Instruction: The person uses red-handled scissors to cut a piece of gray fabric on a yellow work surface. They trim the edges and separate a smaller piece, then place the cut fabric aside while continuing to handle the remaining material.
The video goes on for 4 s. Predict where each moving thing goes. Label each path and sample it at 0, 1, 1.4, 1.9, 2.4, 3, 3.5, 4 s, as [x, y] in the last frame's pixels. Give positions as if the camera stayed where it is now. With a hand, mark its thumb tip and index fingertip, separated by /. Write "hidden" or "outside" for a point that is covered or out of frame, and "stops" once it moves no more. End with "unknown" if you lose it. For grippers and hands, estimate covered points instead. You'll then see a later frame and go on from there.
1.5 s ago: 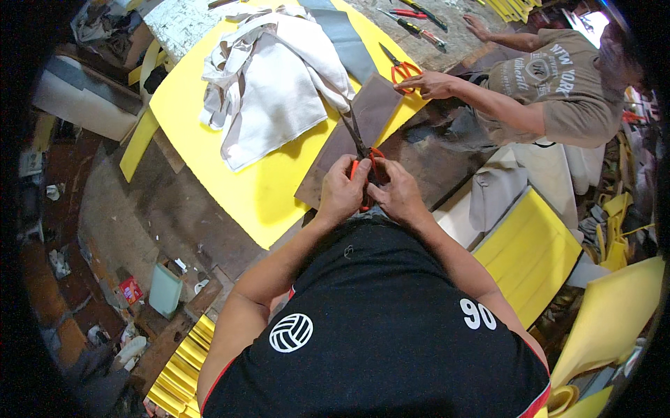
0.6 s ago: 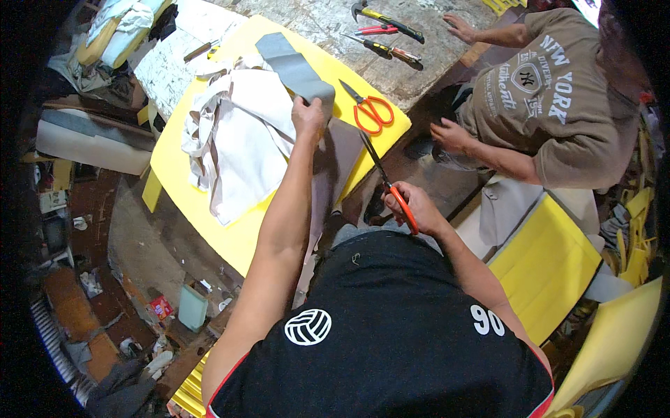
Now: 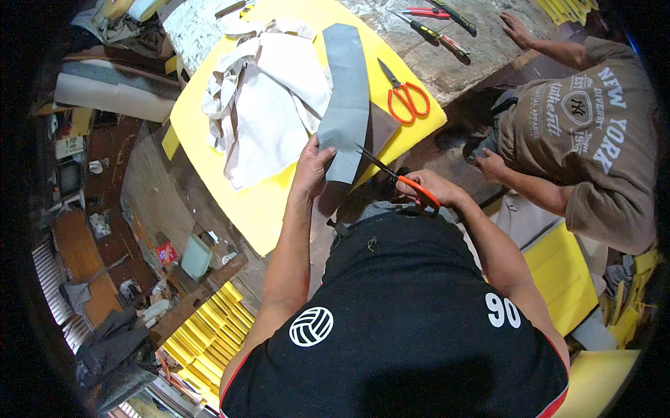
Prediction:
red-handled scissors: [398, 177] [390, 175] [390, 180] [390, 185] [389, 186] [383, 183] [376, 181] [370, 181]
gray fabric strip: [348, 102] [337, 110] [334, 111] [330, 113] [325, 115] [321, 111] stops
left hand: [335, 149]/[335, 129] [344, 157]/[341, 129] [336, 152]/[328, 123] [331, 151]/[324, 120] [332, 159]/[326, 120] [327, 156]/[313, 114] stops
right hand: [395, 185]/[409, 198] [387, 187]/[399, 196] [388, 194]/[399, 202] [388, 201]/[397, 207] [384, 202]/[396, 208] [379, 197]/[395, 206] [372, 194]/[384, 202] [368, 193]/[378, 205]

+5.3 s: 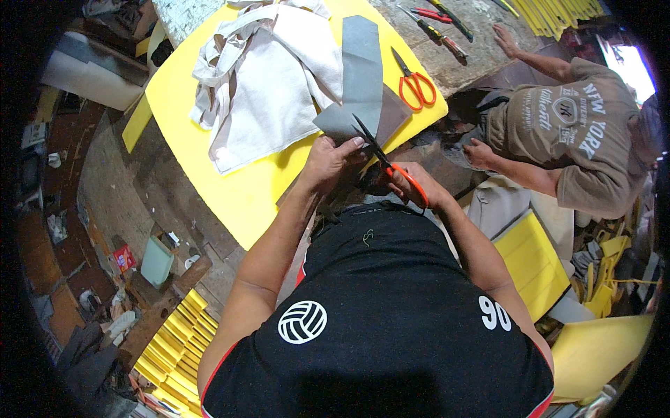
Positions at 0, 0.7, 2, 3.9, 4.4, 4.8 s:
red-handled scissors: [387, 163] [395, 163] [387, 167] [417, 150] stops
gray fabric strip: [362, 88] [360, 84] [361, 82] [359, 85] [361, 84] [361, 70]
left hand: [360, 141]/[361, 139] [353, 126]/[355, 125] [349, 128]/[352, 131] [337, 131]/[336, 126] [348, 137]/[348, 134] [352, 115]/[348, 106]
right hand: [390, 172]/[386, 185] [409, 161]/[390, 190] [381, 187]/[396, 186] [443, 145]/[395, 174] [435, 149]/[399, 171] [425, 159]/[400, 168]

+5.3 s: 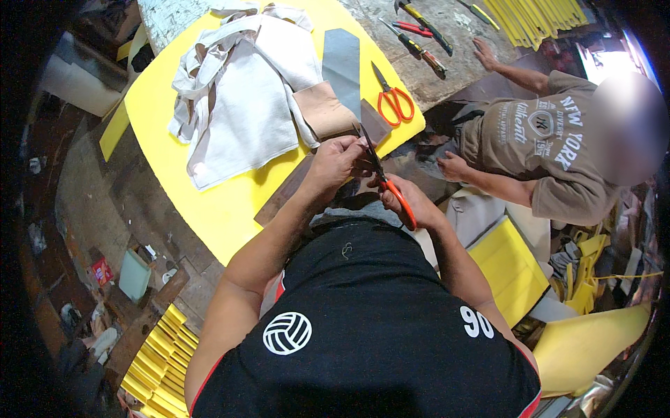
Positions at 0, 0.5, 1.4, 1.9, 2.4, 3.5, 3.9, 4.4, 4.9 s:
red-handled scissors: [383, 179] [382, 183] [387, 184] [393, 185] [393, 177] [384, 177] [382, 176] [385, 176] [394, 162]
left hand: [365, 141]/[373, 149] [361, 140]/[372, 151] [368, 140]/[377, 157] [362, 141]/[377, 151] [375, 162]/[384, 158] [368, 143]/[368, 138] [364, 139]/[366, 138] [361, 137]/[366, 140] [389, 162]/[390, 157]
right hand: [379, 195]/[379, 191] [377, 199]/[383, 195] [381, 206]/[386, 193] [389, 201]/[386, 203] [384, 195]/[387, 185] [377, 200]/[385, 188] [375, 206]/[388, 193] [378, 202]/[396, 191] [396, 185]/[407, 169]

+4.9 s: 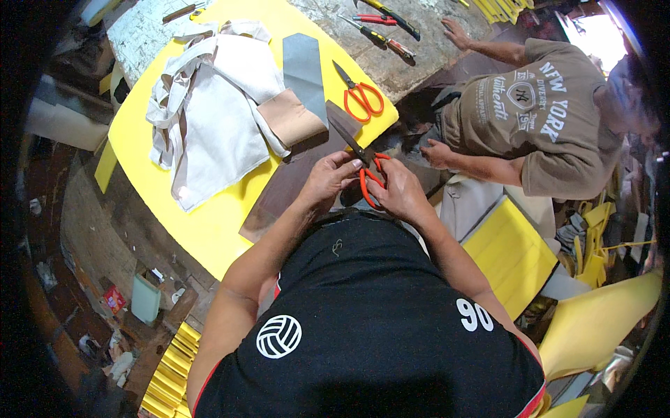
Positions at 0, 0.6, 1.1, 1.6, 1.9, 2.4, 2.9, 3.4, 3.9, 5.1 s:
red-handled scissors: [365, 160] [448, 120] [471, 103] [464, 104] [469, 104] [491, 86] [487, 86] [521, 97] [474, 91] [543, 57]
left hand: [359, 161]/[361, 156] [374, 146]/[378, 148] [384, 141]/[386, 142] [382, 143]/[384, 137] [382, 140]/[387, 138] [382, 135]/[385, 133] [386, 129]/[384, 123] [359, 139]/[398, 164] outside [298, 199]/[292, 197]
right hand: [369, 183]/[381, 165] [399, 161]/[405, 141] [408, 150]/[410, 126] [405, 149]/[407, 127] [405, 149]/[408, 127] [403, 145]/[409, 122] [382, 161]/[391, 139] [425, 115]/[402, 117] [402, 87]/[407, 81] [351, 104]/[354, 93]

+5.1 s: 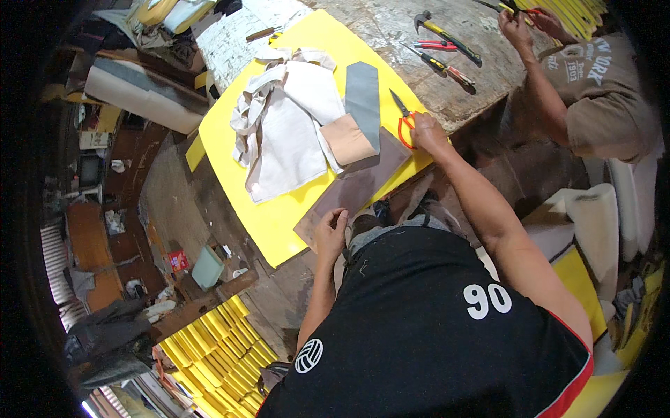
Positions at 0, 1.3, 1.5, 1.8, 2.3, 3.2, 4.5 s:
red-handled scissors: [407, 118] [425, 169] [419, 157] [405, 152] [399, 149] [421, 155] [432, 172]
left hand: [346, 212]/[343, 211] [352, 160]/[347, 159] [353, 161]/[353, 162] [358, 175]/[355, 187] [352, 158]/[349, 146] [350, 139]/[353, 127] [352, 134]/[350, 120]
right hand: [413, 130]/[417, 119] [416, 171]/[421, 183] [409, 156]/[410, 168] [396, 147]/[395, 165] [388, 146]/[390, 164] [409, 165]/[420, 168] [421, 178]/[430, 179]

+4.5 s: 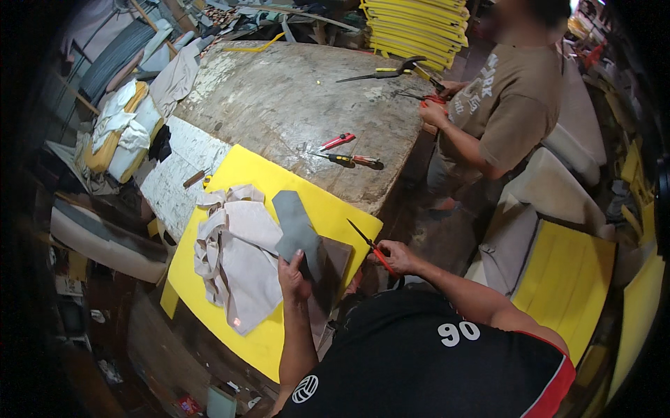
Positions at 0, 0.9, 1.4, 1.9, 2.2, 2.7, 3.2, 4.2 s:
red-handled scissors: [376, 251] [370, 263] [367, 265] [366, 267] [365, 268] [370, 268] [369, 270] [372, 244]
gray fabric strip: [298, 235] [294, 239] [291, 243] [295, 251] [301, 250] [302, 249] [307, 247] [308, 243]
left hand: [301, 251]/[295, 240] [307, 264]/[300, 245] [305, 270]/[298, 249] [308, 272]/[301, 251] [314, 274]/[307, 255] [313, 274]/[308, 253] [322, 277]/[313, 253] [311, 261]/[302, 250]
right hand: [369, 260]/[378, 255] [370, 274]/[377, 273] [367, 275]/[376, 276] [364, 278]/[376, 277] [363, 279]/[374, 277] [368, 279]/[381, 277] [367, 281]/[375, 281] [370, 259]/[381, 247]

